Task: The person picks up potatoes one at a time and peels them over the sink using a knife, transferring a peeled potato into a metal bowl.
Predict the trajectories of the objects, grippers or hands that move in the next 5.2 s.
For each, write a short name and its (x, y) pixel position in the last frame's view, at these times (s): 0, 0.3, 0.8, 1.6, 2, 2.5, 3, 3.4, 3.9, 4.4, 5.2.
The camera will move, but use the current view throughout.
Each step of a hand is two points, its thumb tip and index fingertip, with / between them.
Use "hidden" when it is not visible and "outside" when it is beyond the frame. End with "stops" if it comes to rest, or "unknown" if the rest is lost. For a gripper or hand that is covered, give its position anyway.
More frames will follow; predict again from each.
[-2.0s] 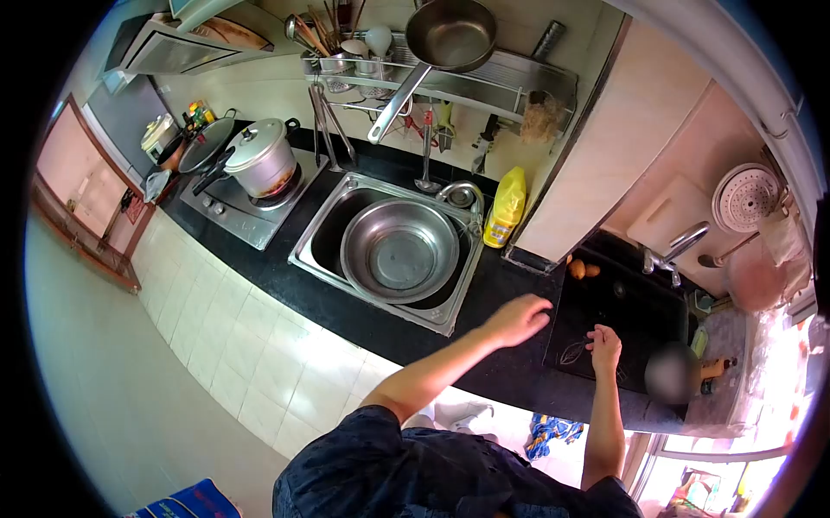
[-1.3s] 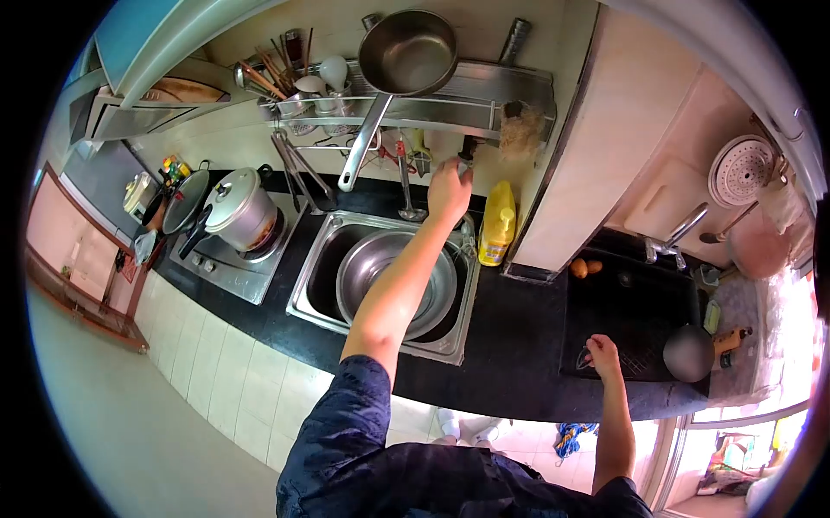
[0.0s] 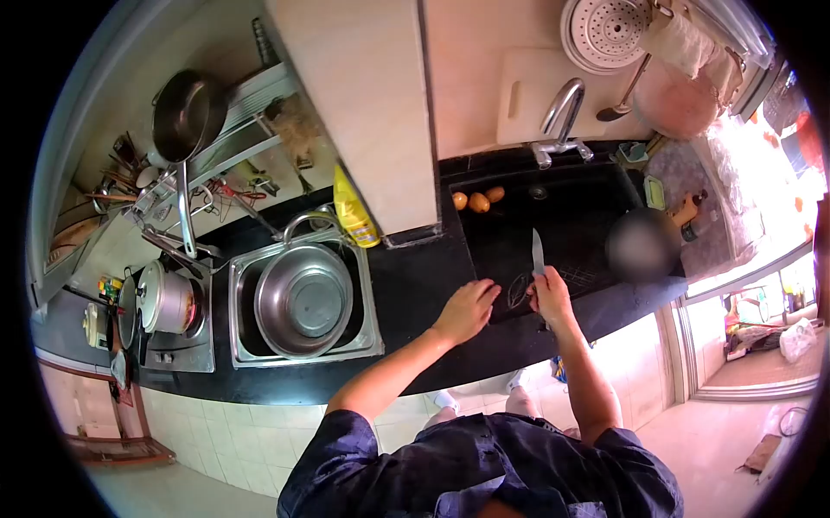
small paring knife with dark handle: (539, 265) (584, 271) (617, 257) (602, 240) (558, 238) (550, 260) (558, 255) (563, 247) (573, 242) (573, 246) (574, 227)
yellow-brown potato: (479, 203) (479, 203) (478, 203) (531, 275) (540, 260) (532, 256) (538, 252) (546, 243) stops
left hand: (491, 308)/(498, 288) (505, 233)/(504, 213) (492, 211)/(485, 200) (523, 261)/(530, 258) (526, 249)/(539, 245) (512, 247)/(524, 243) (521, 244)/(530, 242) (532, 239)/(543, 236) (535, 239)/(544, 237) (539, 238)/(548, 238) (536, 233)/(547, 228)
right hand: (537, 275)/(533, 279) (579, 283)/(586, 288) (617, 269)/(622, 270) (605, 254)/(605, 253) (561, 252)/(563, 256) (543, 271)/(557, 270) (549, 264)/(562, 264) (558, 256)/(569, 256) (561, 251)/(574, 254) (562, 256)/(575, 259) (565, 244)/(578, 251)

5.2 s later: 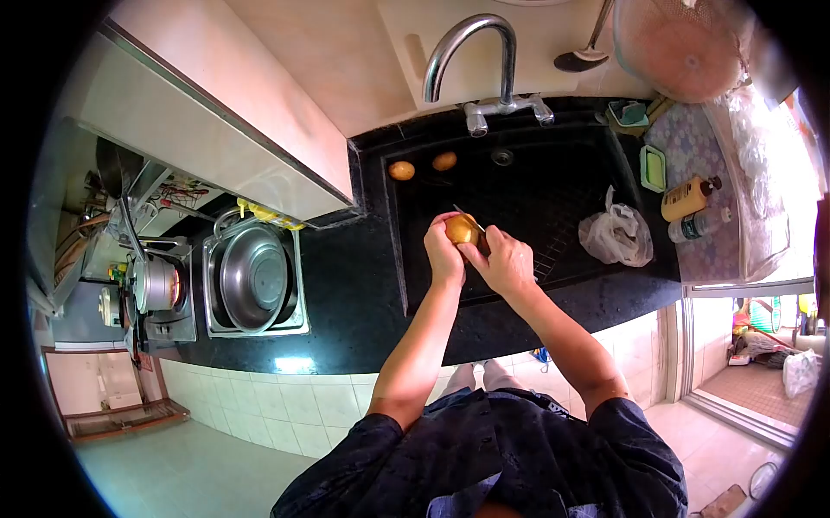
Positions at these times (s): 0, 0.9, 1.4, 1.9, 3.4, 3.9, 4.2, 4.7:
small paring knife with dark handle: (473, 223) (462, 239) (470, 218) (473, 231) (470, 215) (460, 233) (460, 233) (466, 234)

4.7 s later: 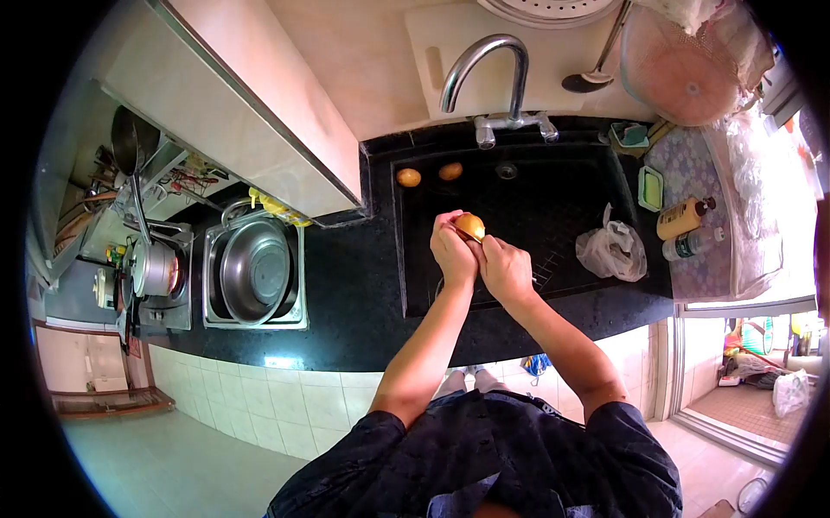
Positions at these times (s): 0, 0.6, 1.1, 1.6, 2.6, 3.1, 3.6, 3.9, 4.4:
small paring knife with dark handle: (471, 238) (480, 219) (473, 238) (483, 230) (477, 242) (491, 229) (486, 238) (480, 237) (476, 234)
yellow-brown potato: (469, 228) (467, 229) (472, 225) (468, 224) (472, 227) (474, 233) (470, 228) (462, 230) (443, 223)
left hand: (446, 223)/(462, 214) (444, 217)/(460, 209) (445, 214)/(463, 208) (444, 213)/(460, 207) (439, 218)/(465, 213) (438, 219)/(468, 217) (434, 218)/(464, 215) (430, 220)/(455, 217) (417, 209)/(428, 205)
right hand: (471, 244)/(488, 253) (477, 233)/(497, 243) (471, 245)/(492, 253) (471, 239)/(494, 243) (471, 250)/(493, 252) (477, 247)/(498, 249) (473, 247)/(493, 247) (470, 249)/(491, 249) (486, 240)/(483, 224)

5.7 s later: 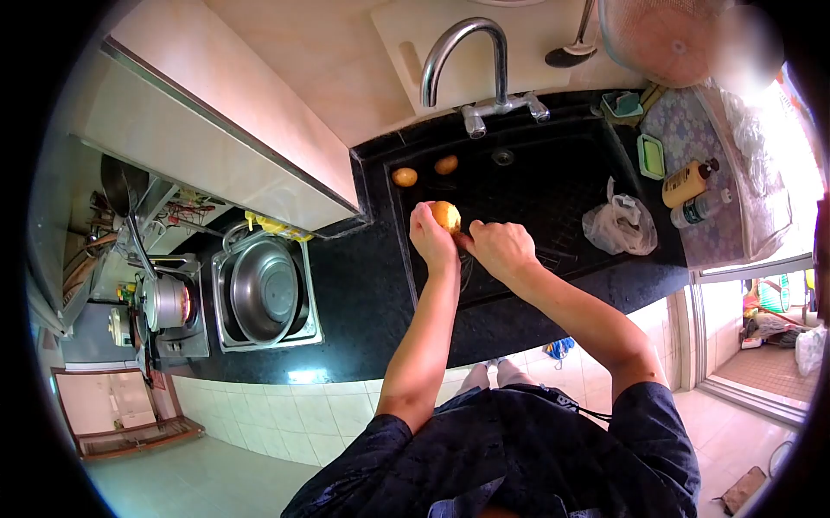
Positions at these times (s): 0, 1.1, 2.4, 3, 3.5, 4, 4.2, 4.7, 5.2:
small paring knife with dark handle: (464, 234) (462, 231) (461, 231) (465, 228) (463, 229) (469, 229) (507, 197) (485, 230) (470, 215)
yellow-brown potato: (445, 218) (444, 216) (441, 220) (445, 218) (442, 220) (451, 226) (444, 229) (452, 235) (458, 224)
left hand: (418, 203)/(437, 204) (418, 208)/(437, 202) (414, 212)/(434, 204) (427, 205)/(429, 204) (433, 209)/(426, 204) (435, 211)/(433, 210) (421, 222)/(434, 213) (436, 219)/(442, 214) (435, 218)/(446, 209)
right hand: (460, 242)/(483, 239) (459, 234)/(482, 235) (454, 240)/(475, 240) (458, 238)/(481, 240) (454, 243)/(479, 245) (467, 235)/(482, 239) (499, 206)/(504, 206) (492, 245)/(497, 247) (466, 237)/(487, 240)

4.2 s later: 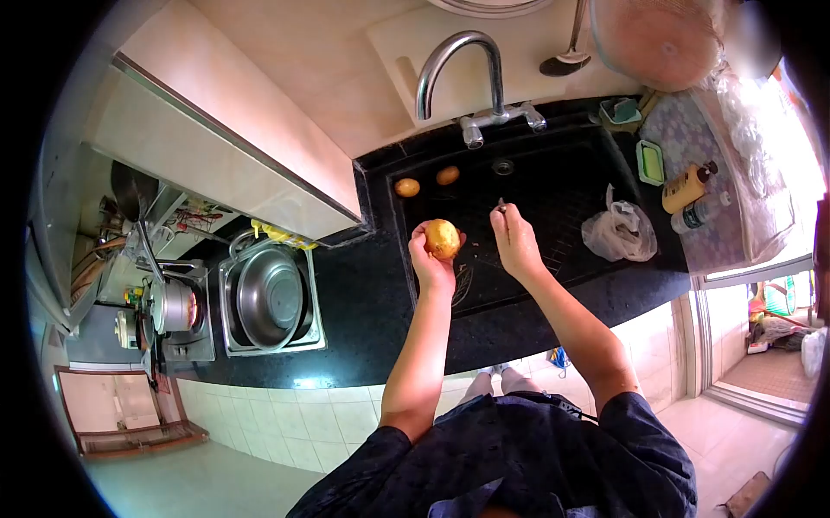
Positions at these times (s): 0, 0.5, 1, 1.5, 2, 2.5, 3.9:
small paring knife with dark handle: (502, 206) (482, 239) (466, 225) (474, 238) (471, 233) (477, 234) (479, 221)
yellow-brown potato: (441, 238) (449, 244) (455, 233) (460, 228) (468, 225) (472, 222) (467, 229)
left hand: (418, 231)/(431, 223) (434, 228)/(439, 224) (432, 228)/(443, 219) (437, 224)/(449, 214) (446, 219)/(455, 211) (449, 216)/(459, 204) (445, 222)/(459, 211)
right hand: (494, 215)/(499, 215) (489, 253)/(494, 256) (462, 246)/(482, 248) (466, 241)/(485, 248) (477, 240)/(492, 248) (474, 241)/(495, 249) (479, 238)/(501, 248)

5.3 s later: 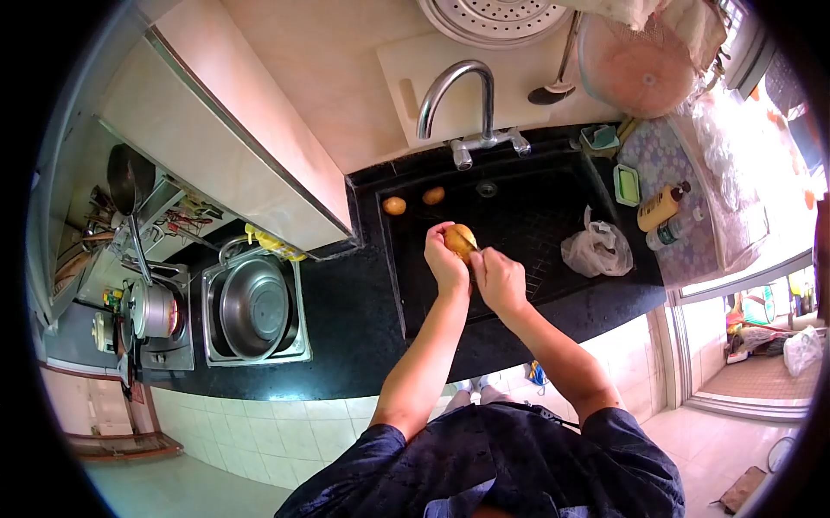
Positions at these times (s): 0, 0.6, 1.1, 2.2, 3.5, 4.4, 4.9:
small paring knife with dark handle: (468, 242) (473, 233) (468, 251) (482, 230) (487, 237) (478, 239) (484, 234)
right hand: (468, 256)/(484, 266) (468, 253)/(486, 262) (469, 258)/(488, 265) (480, 249)/(498, 259) stops

